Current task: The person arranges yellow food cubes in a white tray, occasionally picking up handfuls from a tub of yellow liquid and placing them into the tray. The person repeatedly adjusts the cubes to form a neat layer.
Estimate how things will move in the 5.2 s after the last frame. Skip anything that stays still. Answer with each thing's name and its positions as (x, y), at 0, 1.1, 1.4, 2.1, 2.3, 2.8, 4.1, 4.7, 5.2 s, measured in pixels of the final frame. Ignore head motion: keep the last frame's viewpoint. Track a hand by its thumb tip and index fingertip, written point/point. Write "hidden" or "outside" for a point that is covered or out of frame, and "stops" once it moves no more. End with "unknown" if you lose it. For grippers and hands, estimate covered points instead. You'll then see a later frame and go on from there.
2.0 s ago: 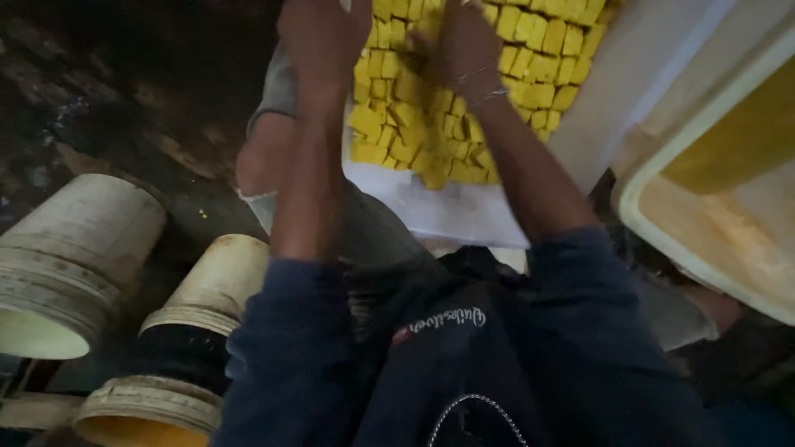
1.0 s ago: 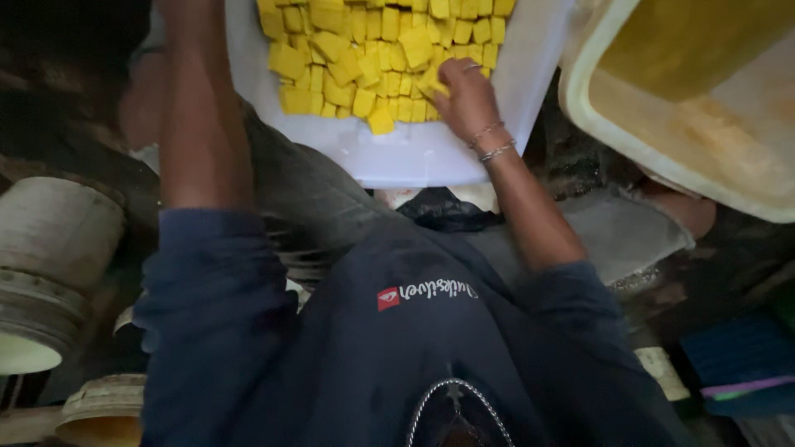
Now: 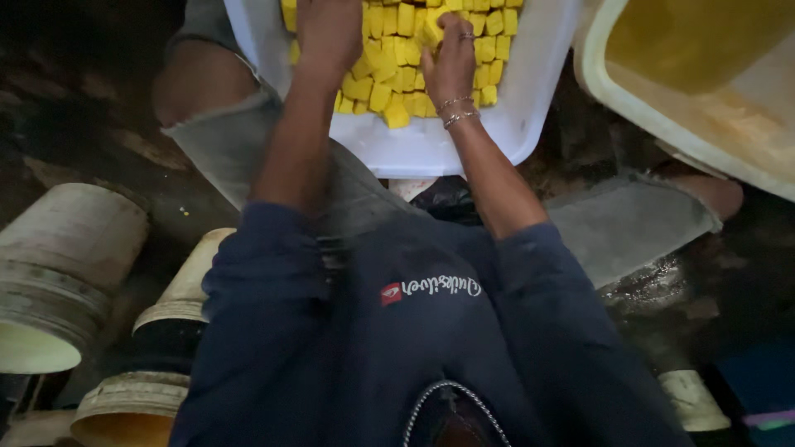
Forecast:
stack of yellow cubes: (437, 25) (504, 47) (514, 38) outside outside outside outside outside outside
left hand: (351, 24)/(356, 2) (458, 29)/(481, 28) (471, 19)/(497, 21) outside outside outside outside outside outside
right hand: (429, 50)/(443, 23) (493, 64)/(541, 50) (491, 65)/(550, 40) (468, 3)/outside outside outside outside outside outside

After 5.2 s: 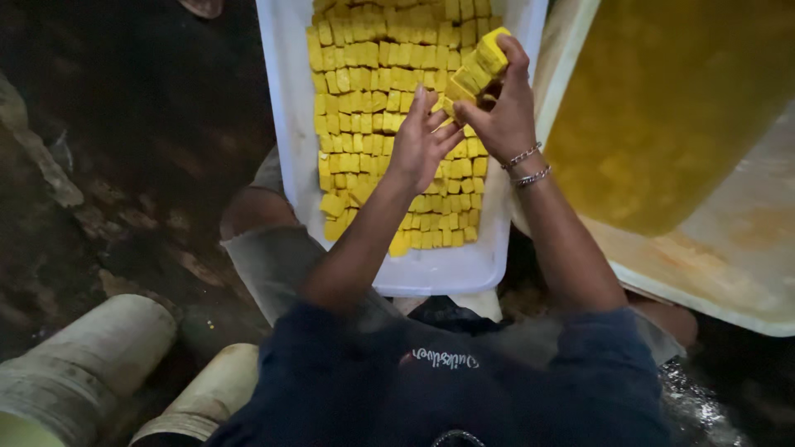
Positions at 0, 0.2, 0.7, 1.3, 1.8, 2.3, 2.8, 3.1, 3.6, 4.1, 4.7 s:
stack of yellow cubes: (473, 73) (451, 30) outside outside outside outside outside outside outside outside hidden
left hand: (417, 94)/(438, 96) (398, 53)/(433, 50) outside outside outside (496, 43)/outside outside outside outside (348, 87)/(343, 78) (353, 192)/(346, 180)
right hand: (459, 104)/(498, 42) (434, 70)/(464, 0) outside outside outside outside outside outside outside (441, 82)/(443, 75) (369, 207)/(383, 198)

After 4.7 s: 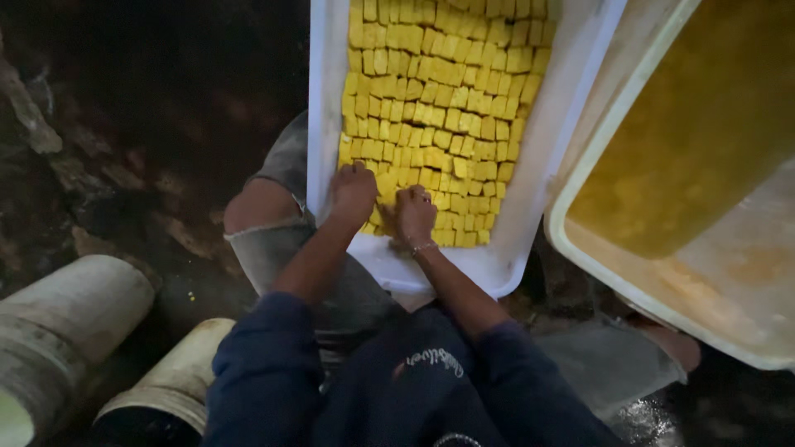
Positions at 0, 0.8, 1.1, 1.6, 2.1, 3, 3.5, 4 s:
small bunch of yellow cubes: (388, 189) (391, 195) (393, 191) (454, 173) (466, 129) (456, 53) outside outside
left hand: (370, 193)/(365, 181) (375, 199)/(374, 188) (391, 195)/(388, 177) (407, 201)/(397, 179) (433, 118)/(450, 110) (391, 111)/(378, 91) (347, 128)/(344, 126) (353, 137)/(347, 131)
right hand: (385, 211)/(400, 203) (409, 225)/(406, 214) (403, 234)/(392, 209) (445, 180)/(459, 168) (456, 129)/(485, 120) (438, 57)/(475, 31) outside outside

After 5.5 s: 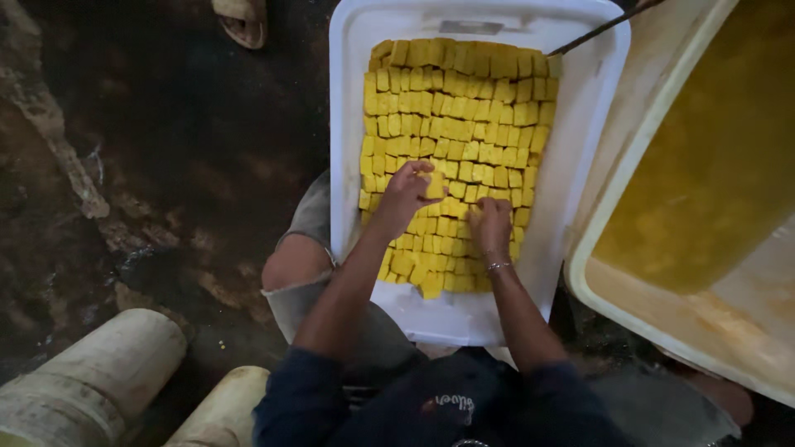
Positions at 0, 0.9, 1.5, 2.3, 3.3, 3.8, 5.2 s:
pair of yellow cubes: (434, 185) (414, 183) (458, 162) (435, 119) (358, 57) (389, 51) (370, 51)
left hand: (429, 178)/(433, 168) (397, 169)/(409, 161) (411, 161)/(428, 143) (368, 128)/(339, 100) (351, 124)/(305, 79) (391, 57)/(390, 37) (462, 47)/(472, 18)
right hand: (471, 213)/(481, 201) (404, 285)/(408, 272) (482, 167)/(492, 145) (422, 135)/(439, 110) (371, 62)/(372, 56) (418, 56)/(424, 47) (516, 49)/(515, 37)

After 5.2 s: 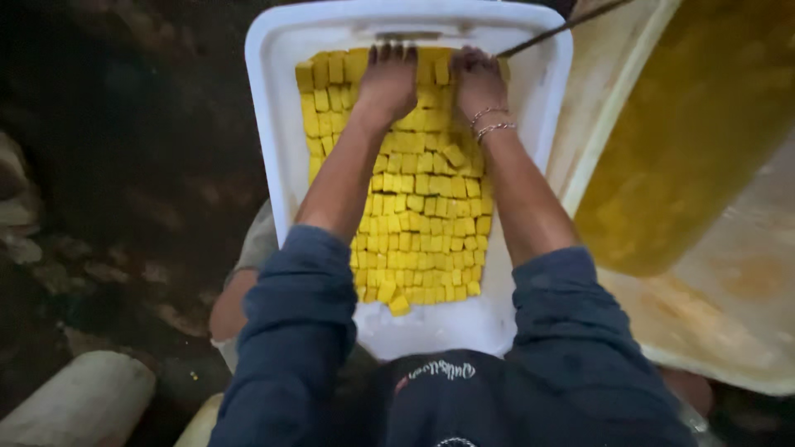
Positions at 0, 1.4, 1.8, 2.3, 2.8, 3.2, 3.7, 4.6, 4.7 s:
yellow cube: hidden (442, 263) (419, 184) (456, 77) (474, 63) hidden hidden hidden hidden
yellow cube: hidden (464, 256) (466, 171) (487, 115) (494, 49) (483, 43) (481, 47) (471, 47) (466, 45)
left hand: (407, 65)/(413, 36) outside (413, 166)/(418, 162) (455, 83)/(459, 62) (485, 81)/(486, 74) (483, 87)/(482, 73) (480, 88)/(483, 67) (438, 73)/(439, 61) (439, 81)/(440, 61)
right hand: (461, 61)/(458, 49) (454, 258)/(471, 228) (464, 177)/(472, 156) (480, 117)/(497, 104) (496, 66)/(510, 44) (490, 49)/(497, 37) (482, 55)/(486, 58) (467, 64)/(475, 45) (463, 56)/(468, 40)

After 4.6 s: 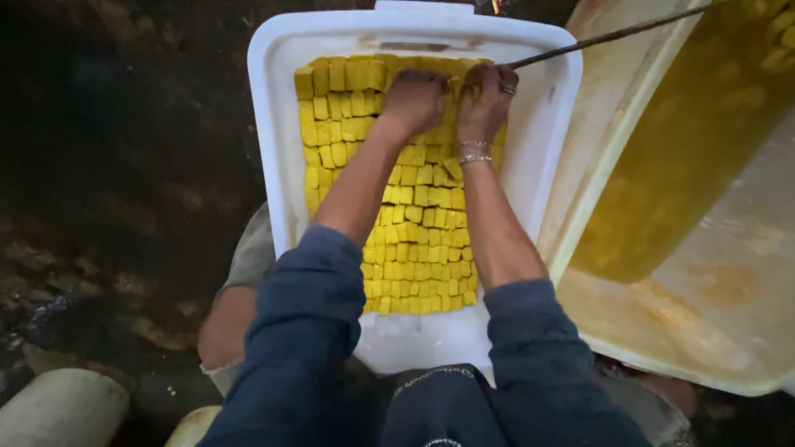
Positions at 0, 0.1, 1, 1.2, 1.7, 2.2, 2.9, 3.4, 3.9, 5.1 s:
yellow cube: (453, 168) (453, 168) (455, 177) (469, 262) outside hidden hidden hidden hidden hidden
handful of yellow cubes: hidden hidden hidden hidden hidden hidden hidden hidden (558, 163) (453, 183)
left hand: (443, 92)/(444, 77) (444, 99)/(445, 77) (403, 139)/(406, 118) (383, 208)/(380, 193) (429, 284)/(432, 275) (608, 190)/(595, 185) (495, 148)/(480, 143) (518, 134)/(505, 128) (548, 139)/(538, 127) (461, 179)/(437, 165)
right hand: (473, 84)/(482, 66) (469, 75)/(475, 59) (446, 176)/(453, 174) (448, 246)/(462, 241) outside unknown

